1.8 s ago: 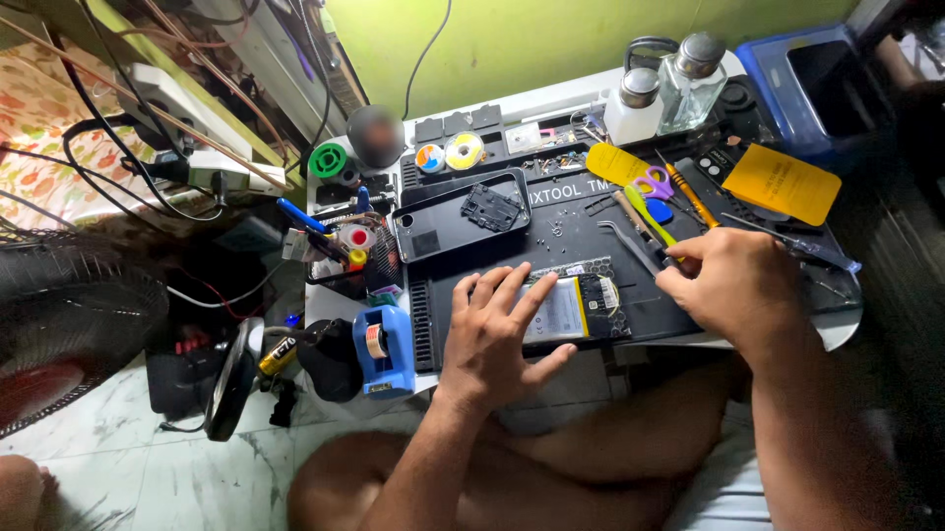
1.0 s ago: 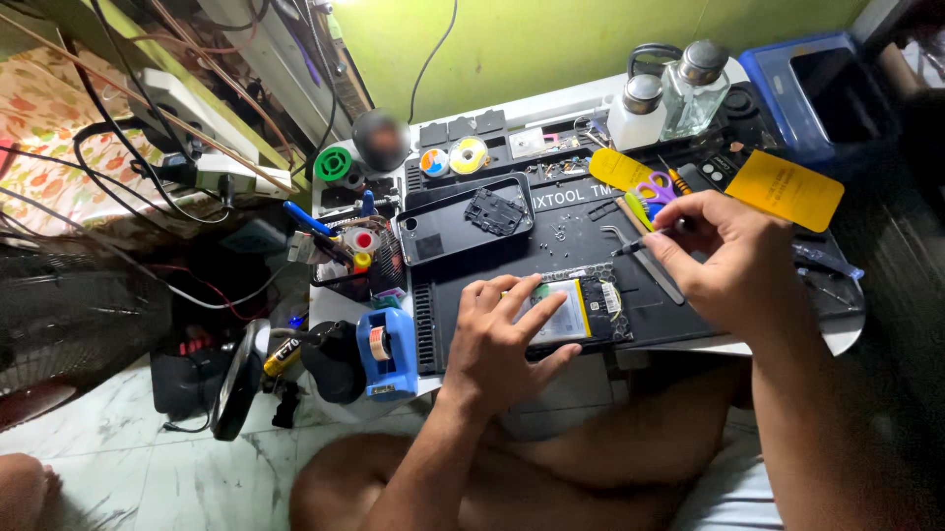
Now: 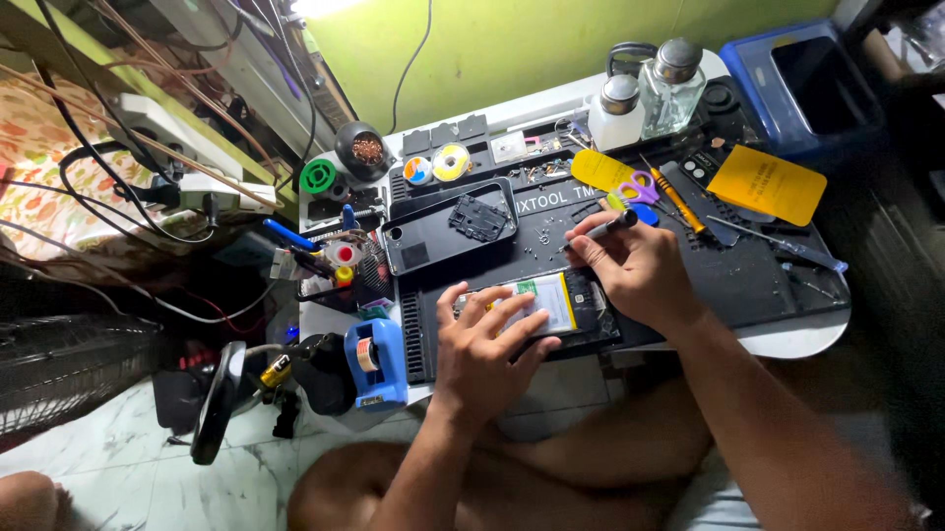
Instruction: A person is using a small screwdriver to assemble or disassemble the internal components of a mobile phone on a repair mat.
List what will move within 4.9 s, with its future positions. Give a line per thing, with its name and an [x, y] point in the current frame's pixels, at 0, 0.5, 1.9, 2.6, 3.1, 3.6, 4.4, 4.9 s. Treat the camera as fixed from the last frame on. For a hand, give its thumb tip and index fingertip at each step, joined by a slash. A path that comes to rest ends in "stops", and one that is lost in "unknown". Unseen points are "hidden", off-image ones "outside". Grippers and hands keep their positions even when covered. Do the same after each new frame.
black and silver precision screwdriver: [602, 230] [604, 229] [606, 246] [618, 224] [610, 230] [617, 223] stops
left hand: [552, 337]/[546, 318] [567, 299]/[553, 280] [552, 288]/[547, 284] [550, 248]/[554, 233] [563, 258]/[565, 254] [548, 248]/[550, 248] [536, 250]/[546, 229] [565, 261]/[563, 251]
right hand: [574, 234]/[571, 234] [574, 232]/[569, 231] [579, 256]/[577, 254] [590, 216]/[592, 221] [582, 236]/[582, 239] [595, 215]/[600, 224] stops

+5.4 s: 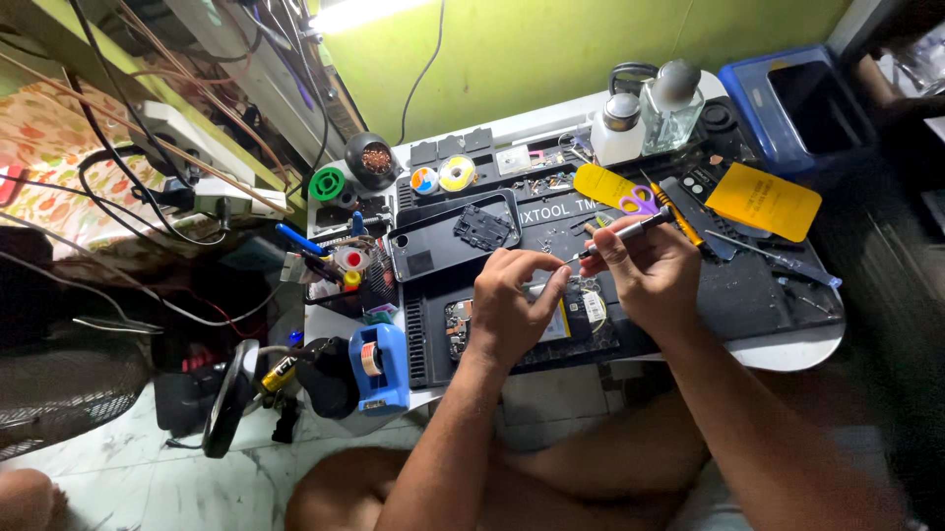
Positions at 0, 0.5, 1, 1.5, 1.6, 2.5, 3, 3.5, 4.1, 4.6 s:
black and silver precision screwdriver: [620, 235] [624, 237] [626, 238] [627, 239] [626, 239] [621, 241] [614, 239] [604, 245] [595, 253] [578, 254]
left hand: [569, 268]/[564, 266] [562, 268]/[562, 269] [559, 265]/[556, 269] [557, 265]/[557, 270] [556, 264]/[556, 269] [552, 264]/[556, 245] [568, 320]/[551, 281] [569, 320]/[545, 277] [571, 321]/[547, 281] [572, 322]/[552, 288]
right hand: [591, 232]/[598, 233] [595, 234]/[599, 235] [602, 234]/[603, 237] [602, 240]/[601, 240] [600, 242]/[602, 240] [590, 245]/[597, 243] [580, 242]/[591, 241] [573, 249]/[581, 246] [567, 264]/[576, 254] [556, 268]/[570, 217]

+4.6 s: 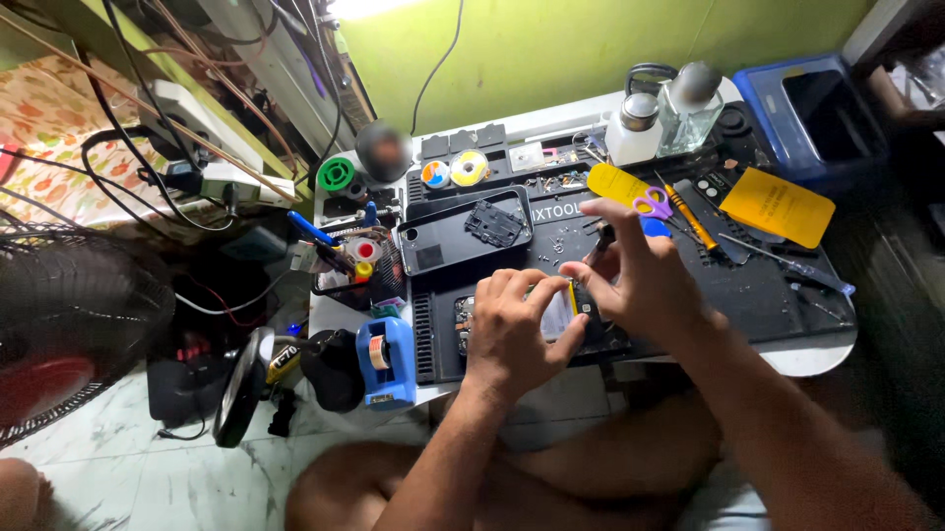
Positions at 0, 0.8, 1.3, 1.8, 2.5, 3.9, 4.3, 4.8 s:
black and silver precision screwdriver: [595, 252] [580, 265] [582, 270] [582, 269] [592, 262] [629, 263] [620, 268] [619, 269]
left hand: [586, 321]/[566, 287] [581, 318]/[571, 289] [582, 318]/[570, 286] [582, 320]/[567, 288] [581, 320]/[566, 286] [565, 293]/[563, 293] [571, 302]/[566, 299] [570, 302]/[567, 300]
right hand: [572, 266]/[589, 215] [574, 275]/[560, 252] [570, 273]/[561, 255] [573, 272]/[565, 248] [582, 271]/[568, 231] [611, 253]/[640, 218] [602, 263]/[622, 227] [601, 267]/[614, 234]

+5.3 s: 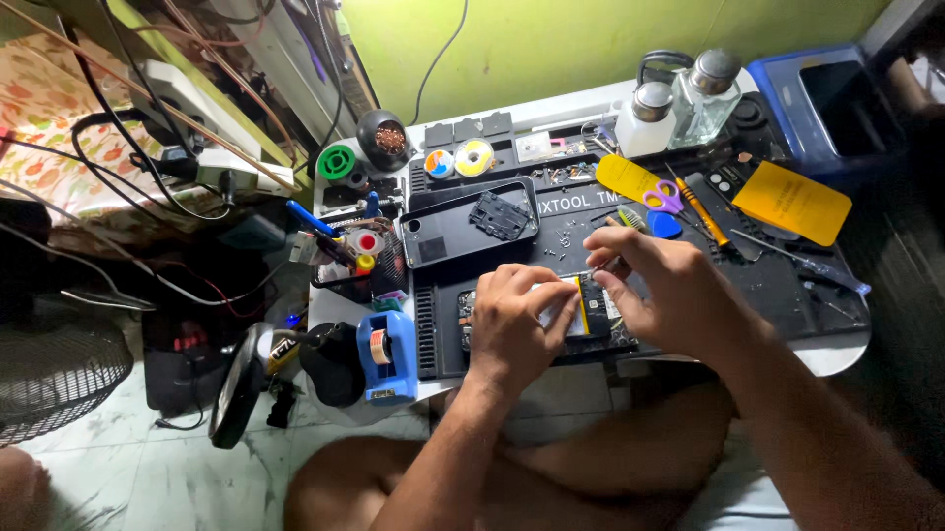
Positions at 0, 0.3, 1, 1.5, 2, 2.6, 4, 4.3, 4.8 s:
black and silver precision screwdriver: [608, 267] [590, 269] [590, 254] [588, 261] [589, 256] [587, 259] [637, 272] stops
right hand: [595, 271]/[587, 242] [582, 265]/[582, 258] [580, 251]/[587, 239] [575, 262]/[576, 257] [566, 258]/[589, 243] [574, 267]/[586, 237] [611, 274]/[638, 234] stops

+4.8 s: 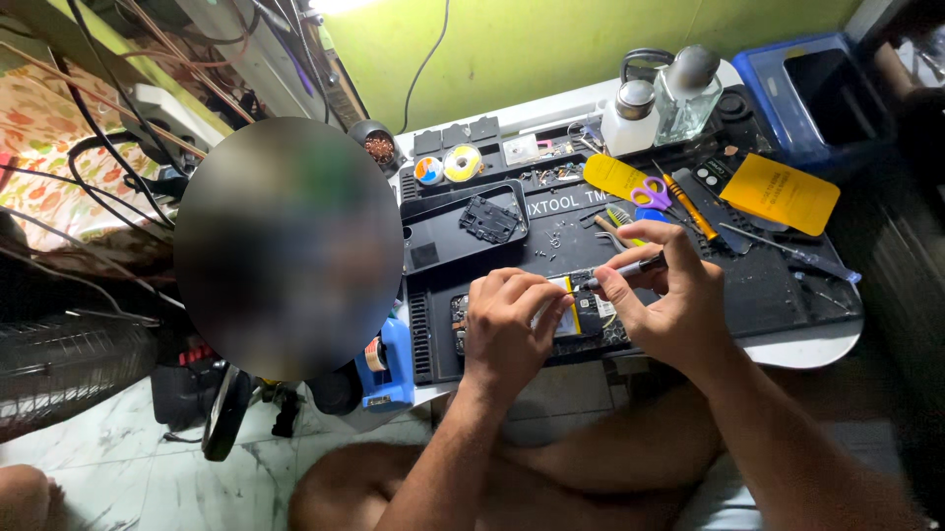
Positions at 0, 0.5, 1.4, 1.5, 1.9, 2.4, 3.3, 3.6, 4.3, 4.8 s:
black and silver precision screwdriver: [623, 271] [622, 272] [621, 272] [621, 272] [619, 274] [618, 275] [615, 276] [641, 266] [615, 300] [594, 320]
left hand: [568, 299]/[563, 298] [568, 299]/[563, 300] [566, 301]/[564, 300] [565, 302]/[563, 300] [566, 302]/[564, 301] [569, 305]/[564, 303] [570, 302]/[565, 301] [573, 302]/[566, 294] [567, 337]/[565, 294] [572, 338]/[565, 294]
right hand: [598, 277]/[620, 234] [596, 276]/[621, 232] [595, 278]/[623, 230] [596, 276]/[625, 229] [596, 280]/[620, 225] [599, 281]/[626, 228] [594, 285]/[622, 224] [615, 267]/[665, 201] [596, 307]/[595, 256] [576, 324]/[553, 294]

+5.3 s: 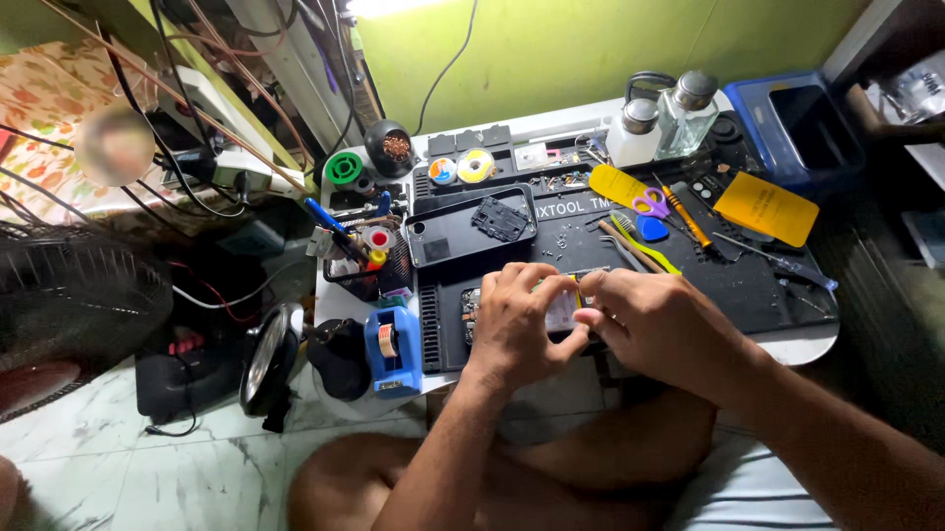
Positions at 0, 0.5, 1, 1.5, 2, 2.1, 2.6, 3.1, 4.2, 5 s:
black and silver precision screwdriver: [598, 302] [601, 302] [599, 302] [597, 304] [594, 299] [604, 300] [597, 304] [598, 308] [610, 233] [613, 245]
left hand: [585, 328]/[572, 291] [583, 325]/[572, 294] [581, 331]/[570, 295] [571, 336]/[569, 293] [574, 334]/[572, 295] [576, 336]/[574, 294] [576, 334]/[571, 294] [578, 335]/[571, 296] [563, 312]/[563, 295] [560, 289]/[546, 266]
right hand: [587, 316]/[576, 297] [593, 315]/[584, 304] [582, 312]/[577, 304] [583, 310]/[569, 295] [582, 316]/[565, 276] [593, 309]/[586, 283] [583, 313]/[580, 301] [579, 320]/[576, 296] [594, 233]/[613, 204] [607, 236]/[624, 207]

